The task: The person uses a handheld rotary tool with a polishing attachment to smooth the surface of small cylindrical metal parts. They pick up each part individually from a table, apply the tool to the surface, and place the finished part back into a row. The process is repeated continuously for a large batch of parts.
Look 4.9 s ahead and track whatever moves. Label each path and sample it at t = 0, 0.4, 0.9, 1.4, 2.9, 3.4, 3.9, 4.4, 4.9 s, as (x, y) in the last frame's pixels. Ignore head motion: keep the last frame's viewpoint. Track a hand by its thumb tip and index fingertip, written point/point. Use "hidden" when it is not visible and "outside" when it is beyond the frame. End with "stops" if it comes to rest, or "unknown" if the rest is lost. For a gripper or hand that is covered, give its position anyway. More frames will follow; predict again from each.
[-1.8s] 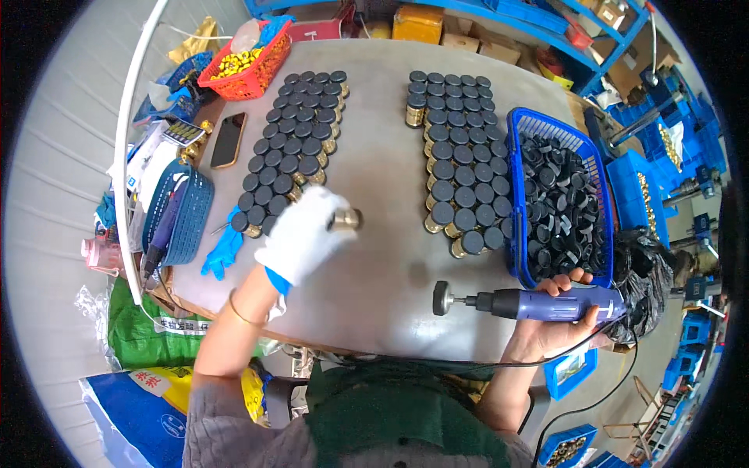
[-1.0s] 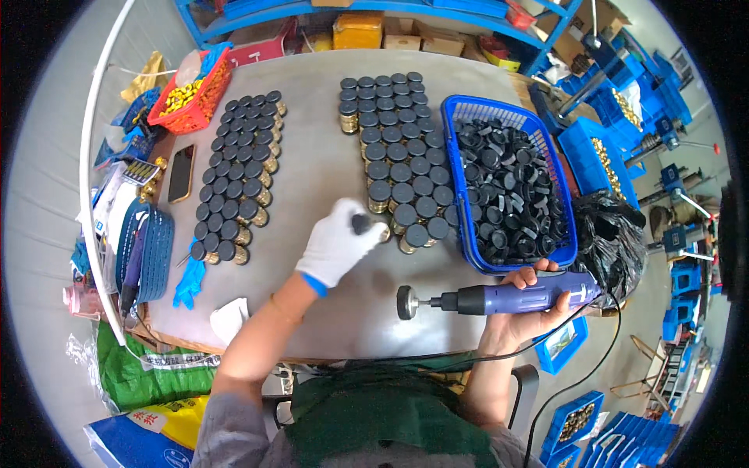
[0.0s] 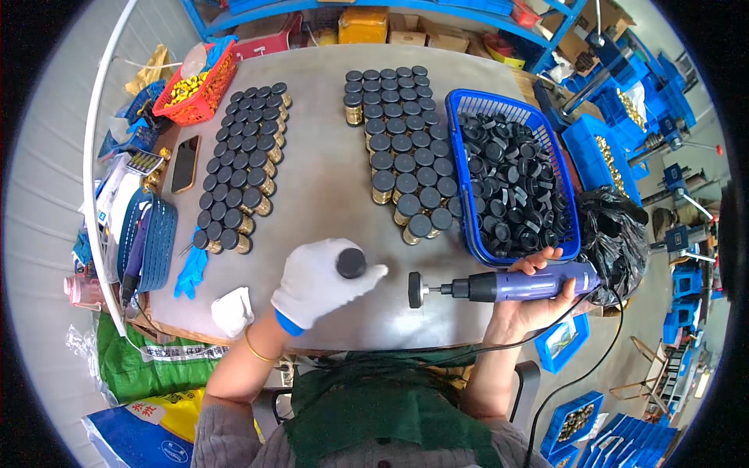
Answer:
purple handheld rotary tool: (510, 285) (493, 287) (498, 276) (490, 283) (502, 284) (479, 282) (486, 281) (483, 289) (497, 277)
black-capped brass cylinder: (350, 264) (387, 306) (327, 256) (263, 206) (255, 219) stops
black-capped brass cylinder: (383, 186) (383, 186) (383, 186) (383, 186) (354, 281) (381, 301) (268, 246) (251, 240) (251, 240)
black-capped brass cylinder: (380, 163) (380, 163) (380, 163) (380, 163) (380, 163) (380, 163) (380, 163) (379, 167) (373, 290)
left hand: (378, 281)/(365, 264) (390, 319)/(375, 307) (327, 269)/(313, 250) (288, 224)/(287, 202) (367, 287)/(362, 278) (383, 312)/(365, 303) (275, 260)/(270, 242) (373, 186)/(376, 161) (376, 306)/(383, 286)
right hand: (575, 281)/(560, 250) (561, 276)/(539, 255) (563, 271)/(548, 242) (555, 272)/(540, 243) (567, 276)/(551, 250) (543, 269)/(521, 250) (556, 270)/(539, 240) (553, 276)/(535, 245) (567, 269)/(547, 244)

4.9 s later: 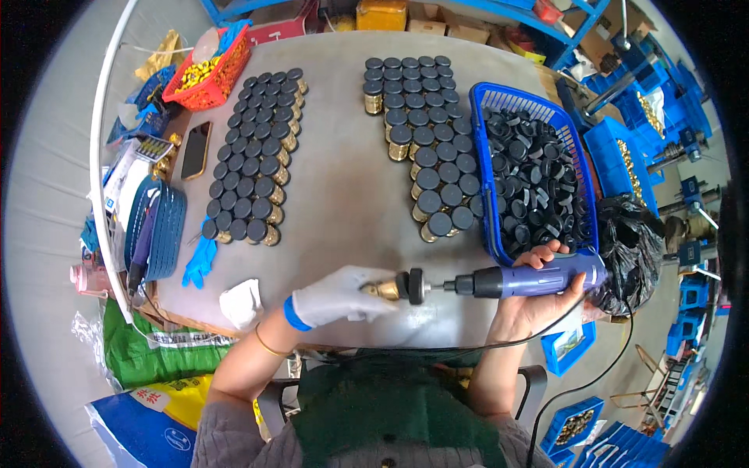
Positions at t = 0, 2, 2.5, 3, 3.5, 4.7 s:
purple handheld rotary tool: (515, 281) (504, 270) (503, 268) (522, 276) (510, 293) (522, 272)
black-capped brass cylinder: (389, 288) (315, 67) (309, 76) stops
black-capped brass cylinder: (373, 96) (373, 96) (373, 96) (368, 254) (401, 303) (385, 247)
left hand: (390, 305)/(398, 283) (321, 79)/(318, 63) (367, 104)/(374, 81) (368, 259)/(386, 256) (410, 316)/(394, 302) (391, 258)/(375, 232)
right hand: (585, 278)/(568, 251) (581, 266)/(561, 225) (580, 263)/(560, 226) (599, 278)/(582, 242) (585, 288)/(568, 260) (598, 279)/(586, 242)

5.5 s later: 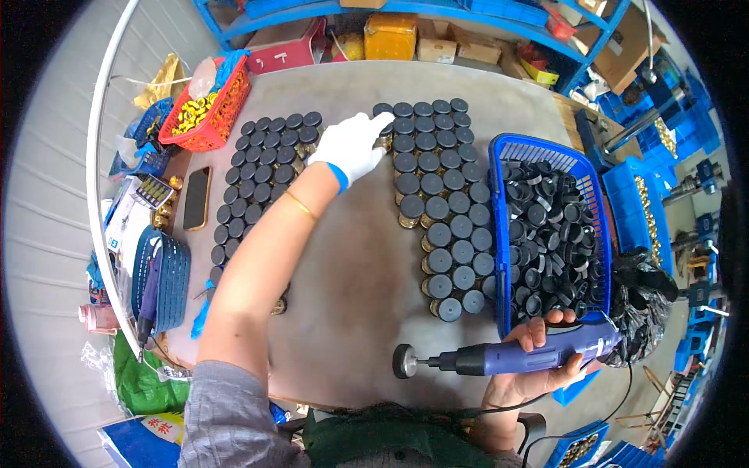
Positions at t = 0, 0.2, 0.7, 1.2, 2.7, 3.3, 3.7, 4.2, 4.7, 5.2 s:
purple handheld rotary tool: (508, 357) (516, 363) (519, 374) (523, 377) (505, 354) (517, 356) (519, 364) (512, 374) (515, 367) (509, 363)
black-capped brass cylinder: (383, 132) (364, 145) (406, 377) (405, 372) (309, 156) stops
black-capped brass cylinder: (383, 111) (383, 111) (383, 111) (383, 111) (383, 111) (366, 136) (399, 374) (401, 377) (396, 385) (400, 363)
left hand: (379, 146)/(382, 120) (367, 152)/(352, 140) (415, 396)/(398, 379) (415, 384)/(400, 369) (320, 166)/(318, 151) (359, 139)/(351, 132) (416, 392)/(407, 372) (410, 384)/(399, 366) (404, 402)/(398, 381) (404, 364)/(388, 344)
right hand: (582, 358)/(573, 313) (591, 367)/(582, 324) (596, 373)/(583, 343) (597, 384)/(590, 351) (575, 357)/(568, 314) (586, 363)/(577, 319) (595, 362)/(582, 329) (589, 377)/(578, 346) (588, 366)/(575, 338) (584, 368)/(574, 335)

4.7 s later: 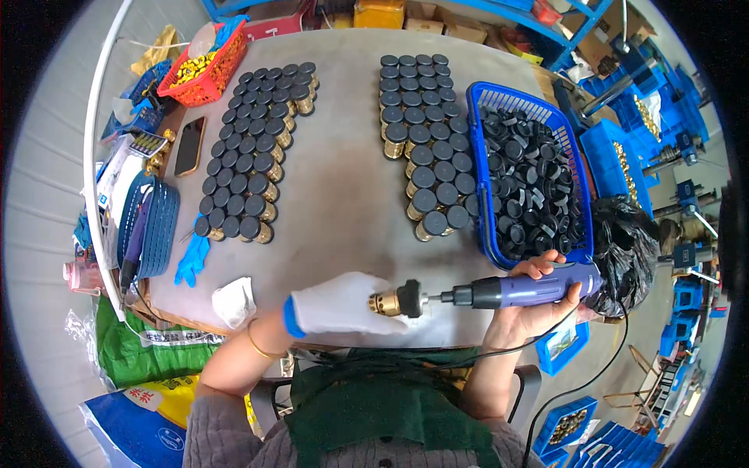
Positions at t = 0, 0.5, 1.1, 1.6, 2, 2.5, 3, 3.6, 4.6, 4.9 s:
purple handheld rotary tool: (508, 291) (502, 284) (507, 278) (523, 288) (511, 299) (520, 295) (510, 297) (505, 284) (516, 286) (510, 301)
black-capped brass cylinder: (387, 303) (390, 281) (302, 108) stops
black-capped brass cylinder: (394, 139) (394, 139) (394, 139) (376, 176) (398, 310) (388, 283) (398, 303) (307, 139) (299, 126) (299, 126)
black-capped brass cylinder: (392, 116) (392, 116) (392, 116) (392, 116) (392, 116) (392, 116) (392, 116) (392, 116) (386, 275) (397, 307)
left hand: (396, 325)/(389, 307) (394, 288)/(377, 269) (312, 122)/(315, 108) (380, 178)/(378, 172) (404, 323)/(390, 308) (404, 294)/(385, 276) (405, 317)/(389, 303) (320, 156)/(315, 141) (380, 287)/(388, 260) (404, 320)/(386, 306)
right hand: (582, 287)/(564, 260) (578, 285)/(563, 254) (580, 279)/(567, 241) (597, 299)/(584, 259) (587, 296)/(569, 264) (593, 299)/(582, 265) (581, 293)/(563, 266) (581, 288)/(569, 248) (593, 293)/(576, 259) (585, 298)/(566, 268)

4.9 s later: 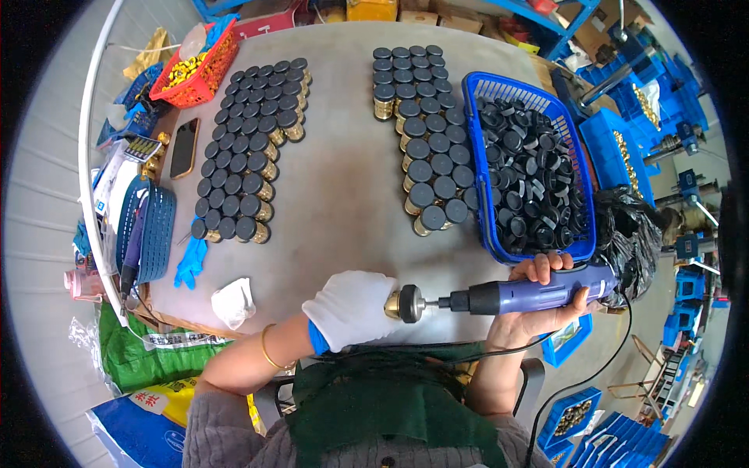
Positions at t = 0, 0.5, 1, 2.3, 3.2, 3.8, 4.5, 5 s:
purple handheld rotary tool: (513, 296) (525, 287) (507, 286) (530, 302) (527, 298) (516, 297) (514, 289) (527, 298)
black-capped brass cylinder: (397, 304) (370, 260) (394, 291) (282, 140) stops
black-capped brass cylinder: (429, 220) (429, 220) (429, 220) (421, 231) (405, 294) (402, 304) (282, 159) (280, 161)
left hand: (405, 317)/(386, 303) (394, 277)/(380, 260) (401, 302)/(382, 291) (432, 239)/(418, 223) (417, 299)/(397, 284) (406, 316)/(387, 301) (301, 174)/(298, 160) (417, 212)/(410, 191)
right hand: (589, 293)/(569, 261) (598, 292)/(586, 255) (579, 282)/(560, 255) (604, 312)/(596, 272) (601, 305)/(593, 265) (589, 295)/(572, 266) (587, 292)/(572, 256) (597, 306)/(584, 269)

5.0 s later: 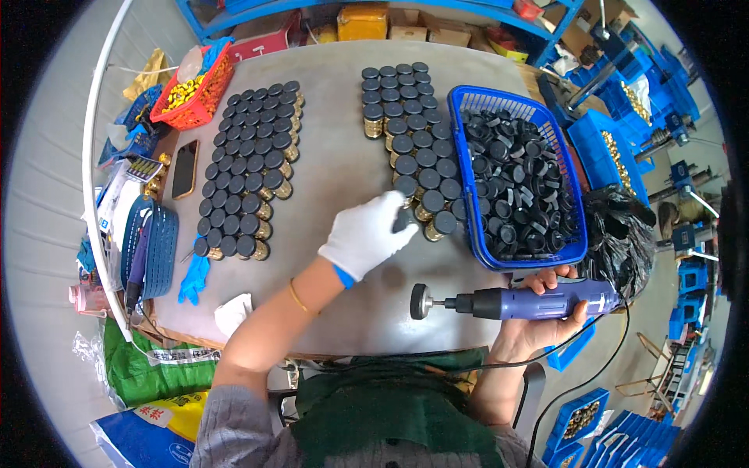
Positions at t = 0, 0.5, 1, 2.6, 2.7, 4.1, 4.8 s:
purple handheld rotary tool: (517, 303) (508, 303) (519, 296) (503, 297) (506, 298) (502, 295) (514, 289)
black-capped brass cylinder: (400, 218) (399, 313) (380, 284) (272, 203) stops
black-capped brass cylinder: (405, 187) (405, 187) (405, 187) (406, 189) (407, 189) (390, 314) (332, 253)
left hand: (408, 226)/(400, 206) (404, 325)/(387, 314) (397, 295)/(378, 280) (410, 207)/(407, 182) (407, 206)/(404, 181) (397, 331)/(387, 317) (347, 273)/(333, 247)
right hand: (588, 306)/(573, 271) (577, 297)/(560, 269) (591, 299)/(577, 267) (576, 291)/(561, 257) (578, 293)/(564, 259) (577, 287)/(559, 262) (582, 289)/(570, 252)

